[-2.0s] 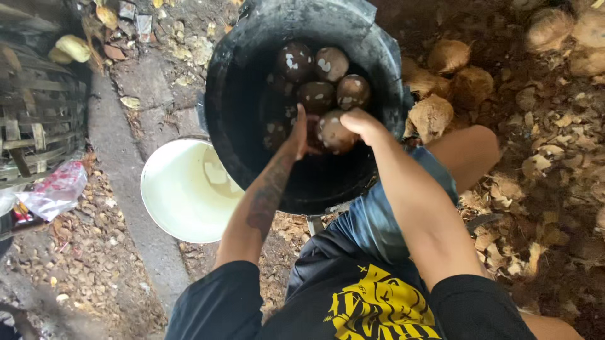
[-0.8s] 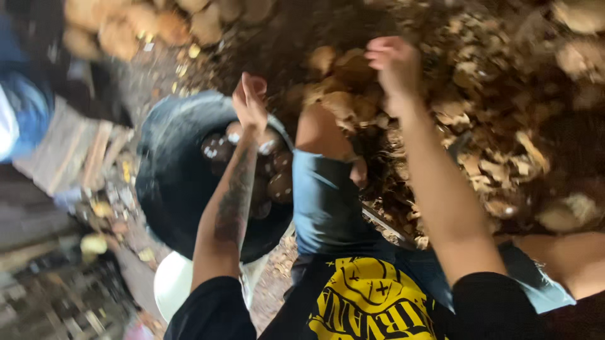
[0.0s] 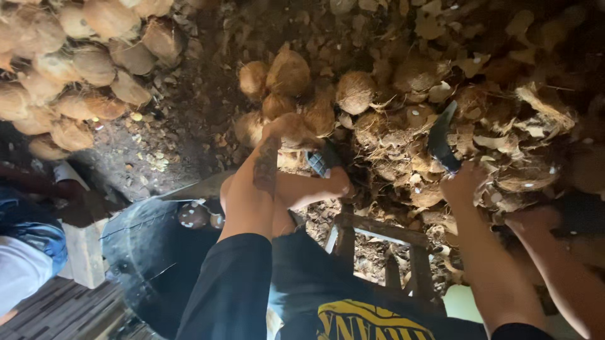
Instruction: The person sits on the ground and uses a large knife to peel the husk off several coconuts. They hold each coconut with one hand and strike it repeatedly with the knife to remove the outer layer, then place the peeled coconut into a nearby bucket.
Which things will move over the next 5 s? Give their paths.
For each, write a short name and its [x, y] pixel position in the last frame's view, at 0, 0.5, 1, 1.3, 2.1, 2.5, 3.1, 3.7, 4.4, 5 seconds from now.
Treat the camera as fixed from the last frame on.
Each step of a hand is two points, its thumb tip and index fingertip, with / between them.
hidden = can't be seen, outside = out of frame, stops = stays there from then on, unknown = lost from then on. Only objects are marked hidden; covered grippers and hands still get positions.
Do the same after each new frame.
large curved knife: [440, 140] [436, 159] outside [425, 244] outside [465, 273] [454, 337] [494, 160] [464, 150] [463, 159]
fibrous tan coconut: [297, 132] [319, 129] [395, 175] [390, 206] [380, 187] [376, 191] [378, 195] [362, 192] [365, 186] [393, 241]
left hand: [294, 95]/[299, 105] [318, 112]/[304, 106] [374, 155]/[388, 143] [392, 190]/[385, 172] [372, 172]/[381, 168] [365, 171]/[379, 170] [370, 177]/[386, 177] [345, 166]/[368, 171] [347, 151]/[371, 158] [409, 212]/[423, 206]
right hand: [447, 179]/[469, 164] [420, 188]/[433, 184] [478, 327]/[498, 338] [414, 271]/[414, 281] [428, 292]/[441, 302] [411, 301]/[411, 318] [415, 298]/[412, 301] [448, 195]/[471, 184] [433, 177]/[436, 157] [428, 237]/[412, 252]

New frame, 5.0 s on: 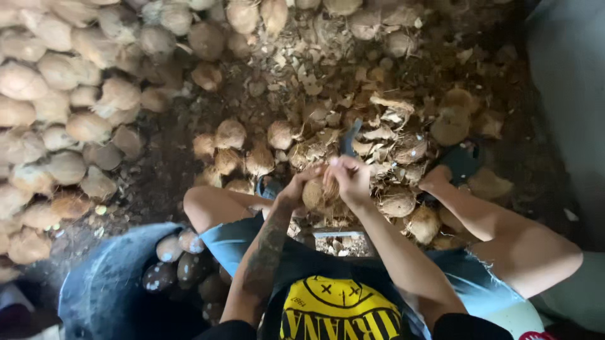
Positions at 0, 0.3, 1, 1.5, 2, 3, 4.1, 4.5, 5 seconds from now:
large curved knife: [349, 140] [349, 140] [349, 140] [349, 140] [349, 140] [358, 148] [332, 209] [341, 215] [386, 249]
fibrous tan coconut: [320, 193] [318, 180] [357, 177] [334, 179] [303, 162] [298, 161] [302, 175] [303, 172] [305, 171]
strip of coconut husk: hidden [347, 155] [407, 107] [503, 28] [396, 99] stops
left hand: [324, 171]/[336, 171] [318, 165]/[337, 165] [335, 153]/[363, 155] [309, 180]/[341, 162] [289, 162]/[316, 146] [301, 173]/[298, 149] [287, 159]/[300, 158] stops
right hand: [326, 160]/[325, 180] [369, 126]/[353, 158] [473, 78]/[436, 101] [593, 37]/[596, 14] [404, 105]/[425, 115] [356, 179]/[357, 184] [342, 244]/[347, 252] [335, 236]/[341, 238] [343, 249]/[345, 243]

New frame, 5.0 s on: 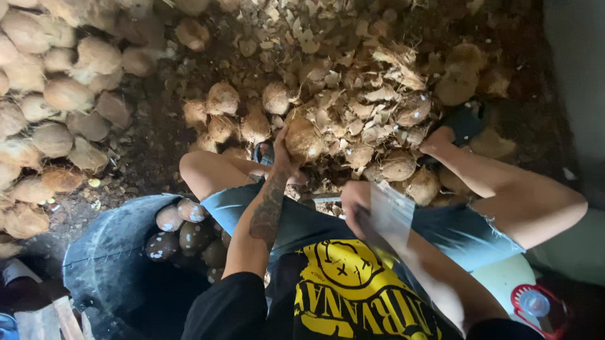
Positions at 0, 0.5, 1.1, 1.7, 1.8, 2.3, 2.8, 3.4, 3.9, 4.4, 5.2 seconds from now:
large curved knife: [388, 215] [415, 181] [411, 214] [404, 211] [338, 171] [328, 158] [368, 192] [337, 163] [361, 193] [409, 209] [350, 146]
left hand: [289, 126]/[299, 128] [291, 127]/[303, 130] [283, 124]/[292, 135] [286, 128]/[306, 127] [281, 127]/[300, 123] [275, 122]/[291, 121] [285, 125]/[301, 121] [286, 129]/[301, 126] [286, 125]/[300, 120] [289, 127]/[301, 128] [278, 125]/[296, 122]
right hand: [344, 217]/[346, 211] [350, 208]/[352, 211] [335, 192]/[352, 199] [349, 191]/[353, 189] [338, 190]/[343, 191] [336, 202]/[348, 186] [344, 197]/[350, 198] [344, 192]/[347, 201] [341, 200]/[347, 205] [345, 195]/[348, 201] [346, 187]/[360, 201]

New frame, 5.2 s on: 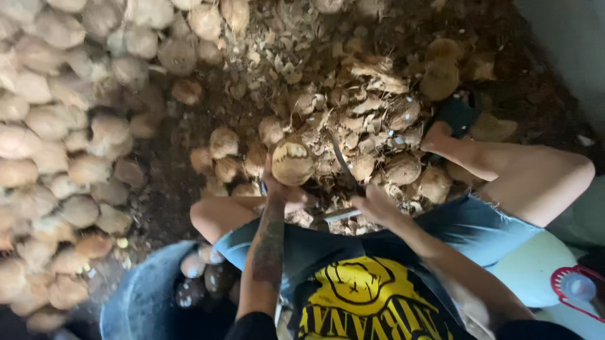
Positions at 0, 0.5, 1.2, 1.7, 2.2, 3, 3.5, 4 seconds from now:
large curved knife: [342, 162] [350, 182] [336, 156] [343, 149] [325, 154] [316, 178] [350, 199] [374, 208]
right hand: [350, 202]/[366, 213] [356, 209]/[367, 217] [338, 210]/[354, 212] [356, 203]/[363, 206] [344, 215]/[348, 213] [345, 199]/[353, 214] [379, 225]/[382, 220] [347, 218]/[348, 211]

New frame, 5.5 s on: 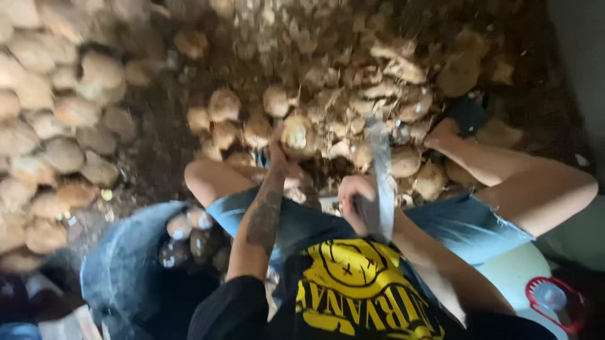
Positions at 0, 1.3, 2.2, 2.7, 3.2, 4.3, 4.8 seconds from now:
large curved knife: [380, 179] [341, 181] [449, 144] [397, 151] [353, 139] [329, 171] [380, 199]
fibrous tan coconut: [299, 136] [298, 150] [301, 151] [300, 151] [298, 142] [297, 145] [296, 151]
right hand: [361, 199]/[357, 201] [343, 205]/[355, 205] [354, 184]/[360, 183] [362, 182]/[363, 175] [348, 199]/[344, 201] [339, 202]/[339, 198] [367, 189]/[368, 190]

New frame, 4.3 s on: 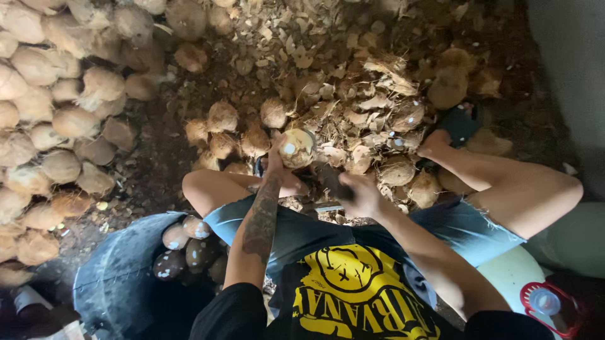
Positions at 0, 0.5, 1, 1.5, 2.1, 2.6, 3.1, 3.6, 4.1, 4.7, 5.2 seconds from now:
large curved knife: [328, 175] [378, 203] [370, 215] [410, 161] [412, 211] [331, 174] [332, 174] [378, 223] [391, 185] [383, 215] [391, 176]
fibrous tan coconut: [297, 148] [295, 154] [294, 151] [304, 150] [308, 156] [299, 144] [302, 154] [303, 152] [299, 152] [297, 153] [302, 162]
left hand: [284, 136]/[296, 143] [280, 138]/[293, 146] [277, 137]/[289, 139] [288, 129]/[298, 134] [300, 139]/[309, 143] [278, 136]/[293, 129] [290, 136]/[299, 139] [291, 138]/[301, 144] [285, 137]/[293, 140] [286, 136]/[296, 141] [292, 143]/[304, 146]
right hand: [337, 205]/[337, 201] [365, 193]/[366, 194] [338, 210]/[342, 207] [337, 194]/[342, 193] [352, 202]/[361, 208] [339, 210]/[347, 214] [340, 207]/[344, 213] [348, 212]/[351, 212] [368, 204]/[361, 210] [347, 205]/[349, 205] [346, 195]/[359, 204]

